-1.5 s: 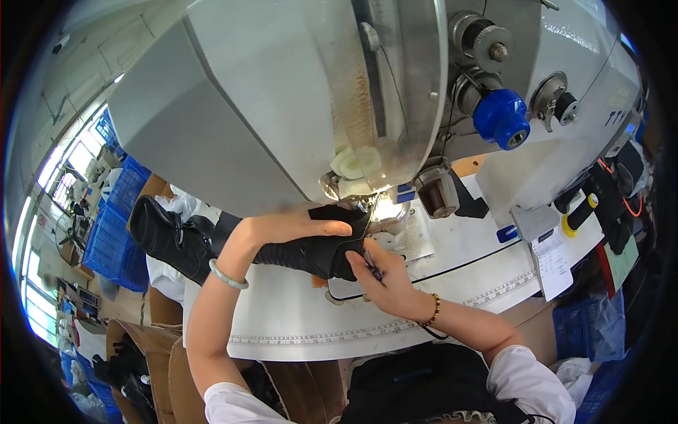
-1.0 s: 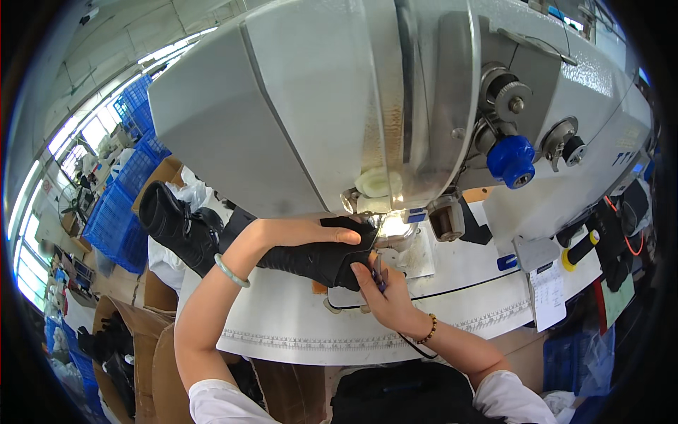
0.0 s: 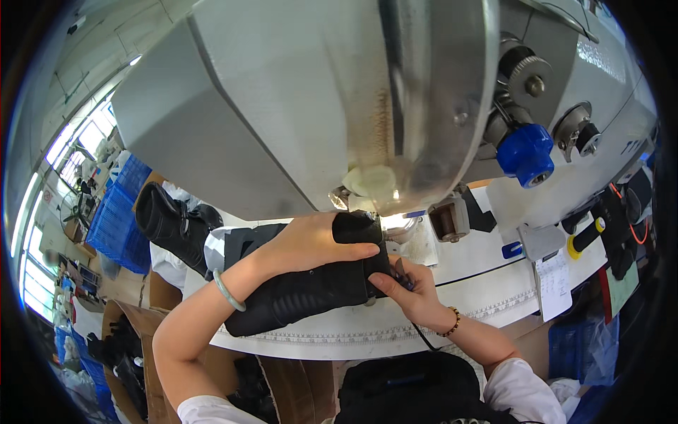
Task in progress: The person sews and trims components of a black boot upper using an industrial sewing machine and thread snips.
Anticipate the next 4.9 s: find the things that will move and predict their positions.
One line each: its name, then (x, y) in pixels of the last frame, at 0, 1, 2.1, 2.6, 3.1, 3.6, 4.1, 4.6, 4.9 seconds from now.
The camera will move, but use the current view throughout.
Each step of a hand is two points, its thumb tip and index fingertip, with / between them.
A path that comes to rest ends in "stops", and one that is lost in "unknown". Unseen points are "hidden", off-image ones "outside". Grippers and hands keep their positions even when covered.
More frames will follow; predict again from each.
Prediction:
black boot upper: (302, 281) (311, 286) (311, 287) (312, 285) (310, 292) (319, 292) (306, 285) (309, 293) (314, 288)
blue thread snips: (402, 278) (419, 265) (406, 268) (455, 276) (493, 281) stops
left hand: (375, 251)/(361, 230) (368, 250)/(354, 223) (375, 248)/(357, 213) (372, 248)/(351, 216) (365, 240)/(348, 221) (364, 261)/(339, 216) (349, 308)/(354, 266) (357, 256)/(322, 208) (371, 247)/(354, 219)
right hand: (372, 283)/(370, 273) (389, 280)/(385, 263) (380, 271)/(376, 269) (459, 288)/(471, 265) (375, 247)/(371, 250) (389, 288)/(383, 277) (383, 294)/(395, 282) (377, 261)/(368, 261) (377, 259)/(384, 266)

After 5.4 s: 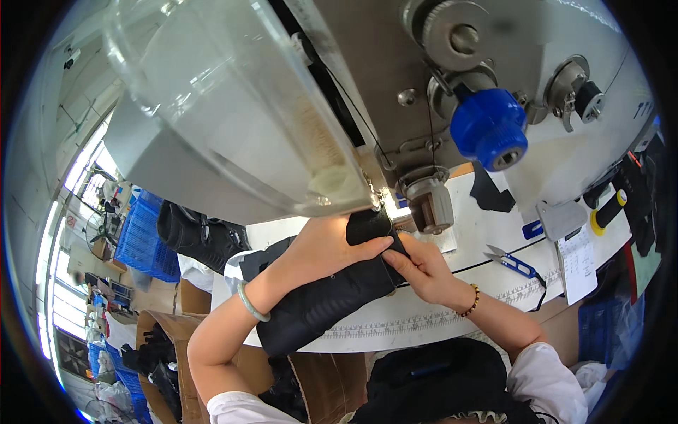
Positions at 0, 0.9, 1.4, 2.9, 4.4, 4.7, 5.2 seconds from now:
black boot upper: (323, 288) (316, 281) (318, 278) (330, 291) (359, 308) (356, 309) (347, 303)
left hand: (384, 244)/(373, 218) (381, 234)/(379, 209) (386, 229)/(374, 211) (366, 232)/(363, 212) (358, 227)/(358, 217) (358, 226)/(356, 218) (348, 199)/(347, 200)
right hand: (386, 256)/(390, 257) (384, 252)/(378, 248) (383, 252)/(382, 254) (396, 241)/(387, 239) (427, 237)/(408, 232) (416, 238)/(398, 234) (415, 246)/(401, 240)

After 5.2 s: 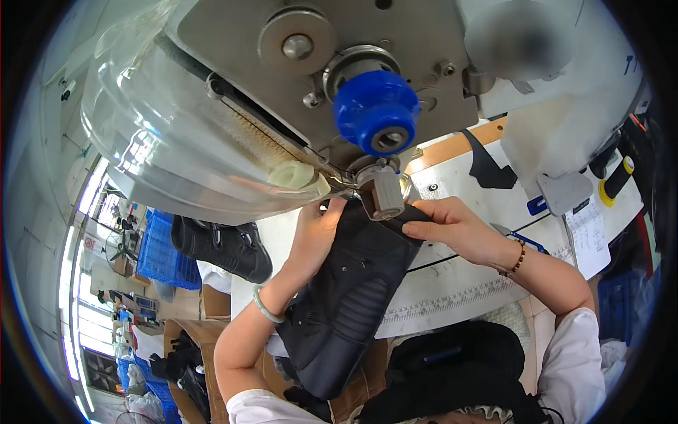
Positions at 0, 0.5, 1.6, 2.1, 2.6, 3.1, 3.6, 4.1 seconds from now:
black boot upper: (347, 294) (376, 300) (377, 295) (370, 303) (375, 302) (374, 299) (368, 299) (367, 301)
left hand: (341, 192)/(344, 193) (351, 206)/(363, 211) (348, 205)/(346, 200) (374, 232)/(356, 208) (374, 226)/(349, 206) (370, 215)/(358, 204) (341, 210)/(348, 208) (351, 223)/(354, 223)
right hand: (407, 233)/(395, 228) (419, 215)/(406, 214) (414, 206)/(406, 204) (413, 218)/(406, 218) (415, 205)/(410, 207) (415, 194)/(410, 199) (410, 202)/(405, 204) (410, 199)/(404, 201)

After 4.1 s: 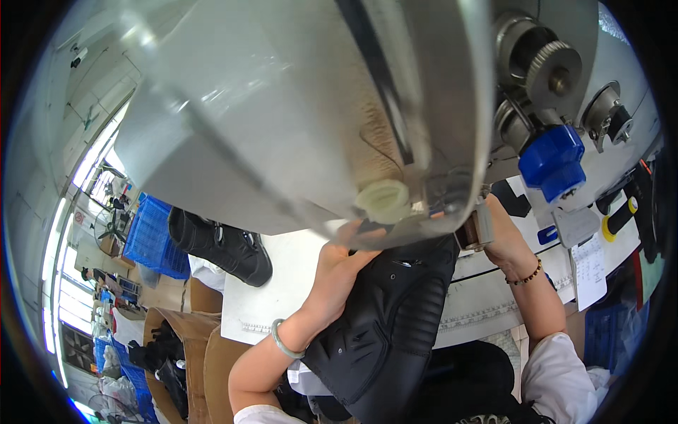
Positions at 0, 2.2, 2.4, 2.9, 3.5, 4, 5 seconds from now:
black boot upper: (387, 318) (347, 292) (343, 293) (328, 278) (338, 265) (336, 267) (328, 265)
left hand: (377, 238)/(377, 237) (321, 358)/(277, 333) (315, 354)/(275, 329) (277, 316)/(249, 293) (361, 318)/(366, 315) (397, 272)/(396, 250) (400, 267)/(400, 250)
right hand: (444, 220)/(434, 221) (434, 244)/(420, 236) (436, 245)/(421, 234) (426, 250)/(414, 241) (425, 258)/(410, 243) (420, 254)/(407, 246) (417, 258)/(404, 243)

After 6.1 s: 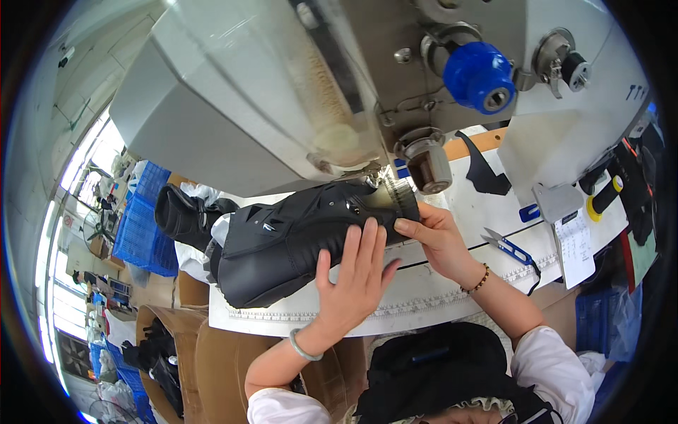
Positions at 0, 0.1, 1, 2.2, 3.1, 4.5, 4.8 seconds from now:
left hand: (391, 260)/(378, 235) (387, 260)/(370, 236) (364, 256)/(374, 225) (375, 252)/(379, 222) (356, 253)/(366, 220) unknown
right hand: (401, 224)/(388, 211) (397, 230)/(383, 213) (387, 233)/(376, 214) (395, 237)/(382, 220) (391, 239)/(378, 221) (394, 237)/(378, 224) (398, 237)/(383, 224)

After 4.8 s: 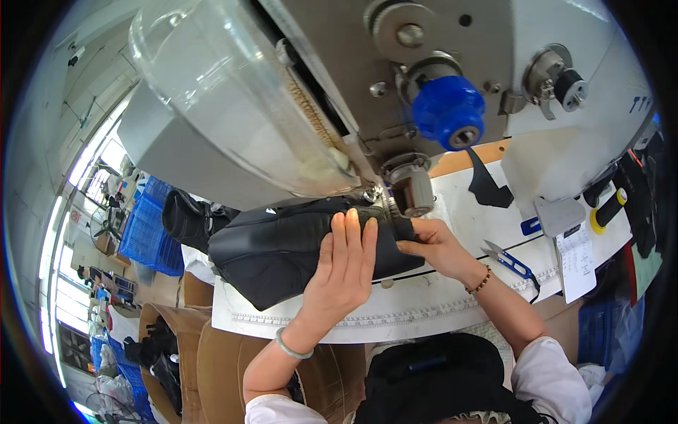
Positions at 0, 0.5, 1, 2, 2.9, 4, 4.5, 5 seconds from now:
left hand: (355, 254)/(363, 223) (357, 254)/(365, 223) (357, 250)/(362, 218) (355, 243)/(359, 215) (372, 263)/(366, 217) (378, 265)/(361, 217) (384, 270)/(374, 225) (380, 267)/(367, 224)
right hand: (396, 249)/(382, 236) (397, 245)/(385, 238) (397, 241)/(383, 235) (394, 238)/(379, 236) (400, 233)/(384, 231) (404, 232)/(385, 228) (398, 245)/(383, 232) (399, 240)/(384, 232)

